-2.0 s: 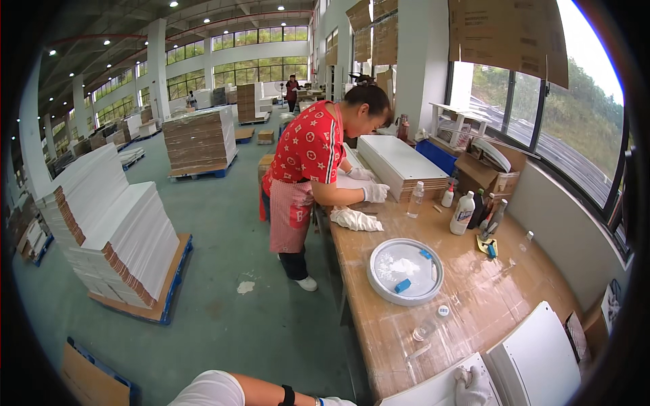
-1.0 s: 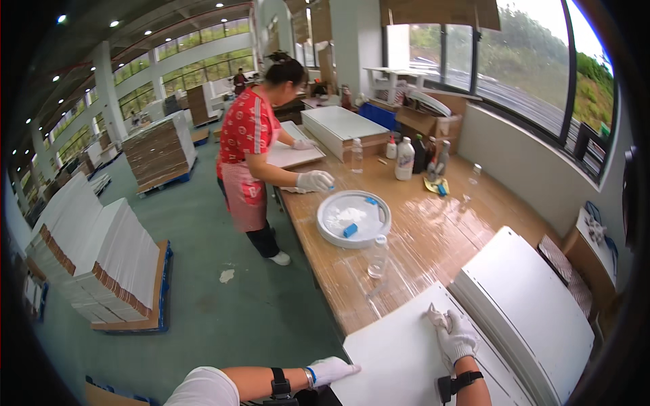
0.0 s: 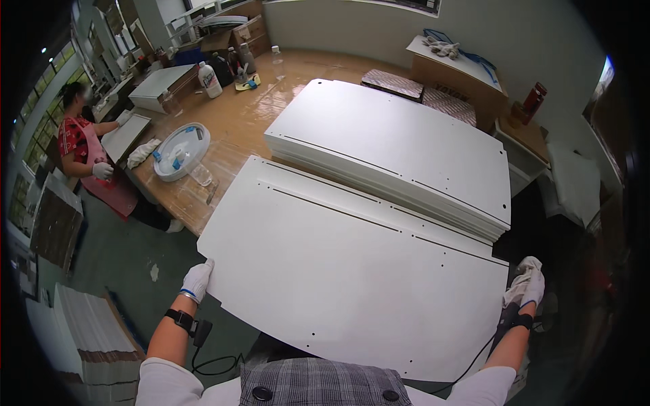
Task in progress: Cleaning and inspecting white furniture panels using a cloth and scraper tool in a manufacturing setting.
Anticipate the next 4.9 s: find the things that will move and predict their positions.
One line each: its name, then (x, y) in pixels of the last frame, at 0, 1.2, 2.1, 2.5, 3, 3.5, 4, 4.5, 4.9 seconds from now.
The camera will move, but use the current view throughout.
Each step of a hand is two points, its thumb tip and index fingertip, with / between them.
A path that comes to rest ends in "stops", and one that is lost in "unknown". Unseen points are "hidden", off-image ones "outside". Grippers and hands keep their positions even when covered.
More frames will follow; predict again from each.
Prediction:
white furniture panel: (345, 284) (357, 181) (346, 285) (349, 296) (353, 286) (347, 289) stops
off-white cloth: (520, 282) hidden (533, 316) (504, 379) (456, 385) (465, 333) (228, 250) (285, 185) (172, 266)
left hand: (195, 264)/(197, 276) (197, 203)/(197, 202) (198, 251)/(203, 239) (191, 293)/(195, 270) (182, 287)/(210, 288) (205, 284)/(218, 284) (210, 288)/(221, 293) (220, 294)/(226, 298) (213, 294)/(219, 298)
right hand: (518, 263)/(519, 259) (546, 267)/(539, 243) (504, 317)/(499, 308) (492, 353)/(487, 347) (475, 376)/(467, 366) (490, 312)/(477, 308) (226, 256)/(217, 247) (256, 188)/(269, 173) (190, 268)/(175, 255)

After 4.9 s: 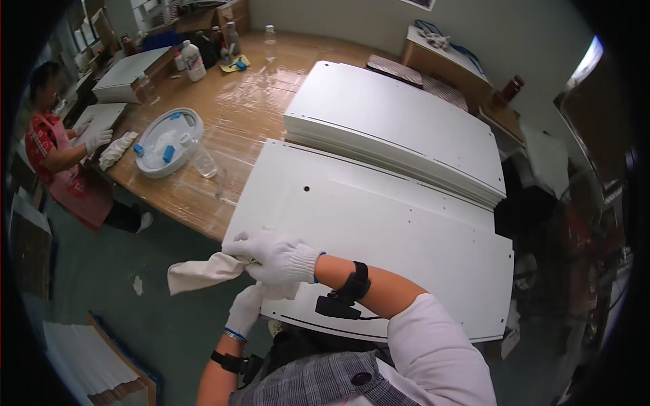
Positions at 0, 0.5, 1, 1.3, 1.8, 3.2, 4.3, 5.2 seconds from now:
off-white cloth: (229, 266) (414, 223) (410, 215) (275, 271) (331, 206) (496, 292) (419, 280) (453, 249)
left hand: (262, 290)/(265, 293) (252, 286)/(256, 292) (250, 277)/(257, 286) (244, 280)/(261, 287) (227, 298)/(254, 301) (243, 277)/(246, 284) (251, 263)/(247, 273) (230, 194)/(227, 194)
right hand: (254, 265)/(230, 253) (400, 229)/(406, 215) (396, 219)/(407, 201) (270, 305)/(248, 299) (318, 228)/(323, 204) (497, 277)/(496, 278) (429, 281)/(421, 273) (432, 290)/(437, 270)

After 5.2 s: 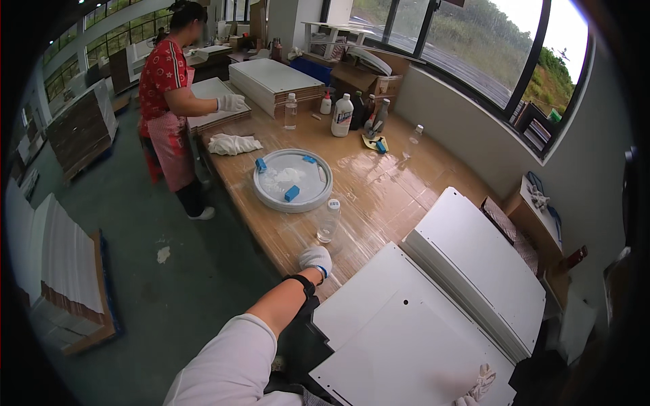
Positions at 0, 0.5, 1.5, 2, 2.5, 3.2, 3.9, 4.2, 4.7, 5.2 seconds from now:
metal scraper blade: (341, 270) (351, 279) (388, 322) (394, 299) (374, 307) (362, 332) (328, 347) (316, 372) hidden hidden
left hand: (322, 258)/(317, 256) (340, 296)/(336, 294) (310, 358)/(305, 349) (316, 372)/(313, 361) (317, 372)/(315, 365) (325, 382)/(329, 381) (308, 383)/(319, 377) (295, 370)/(300, 371) (266, 360)/(276, 365) (268, 365)/(278, 367)
right hand: outside/(462, 395) (389, 335)/(381, 328) (385, 323)/(379, 325) (397, 305)/(398, 297) (381, 315)/(376, 300) (363, 338)/(363, 321) (334, 356)/(329, 344) (326, 374)/(315, 365) (328, 365)/(316, 356) (342, 387)/(325, 386)

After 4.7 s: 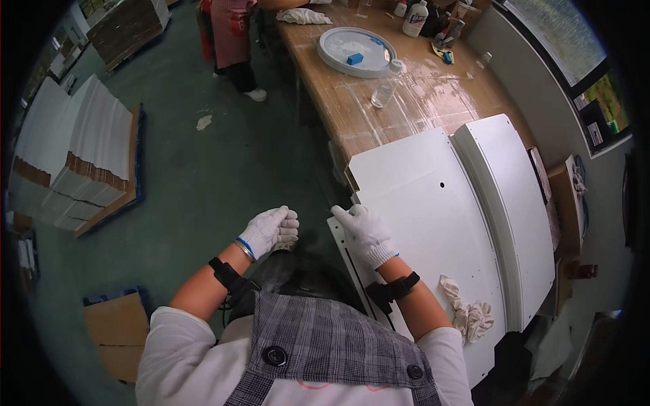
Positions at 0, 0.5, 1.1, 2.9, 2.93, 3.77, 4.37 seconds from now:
metal scraper blade: hidden hidden (393, 279) outside (426, 400) (418, 303) (388, 177)
left hand: (283, 207)/(293, 217) (285, 211)/(294, 217) (344, 223)/(335, 217) (324, 159)/(317, 164) (324, 159)/(317, 165) (338, 192)/(324, 196) (347, 224)/(337, 230)
right hand: (347, 225)/(338, 210) (353, 257)/(336, 251) (387, 291)/(396, 280) outside outside (482, 380)/(480, 382) (391, 177)/(386, 176)

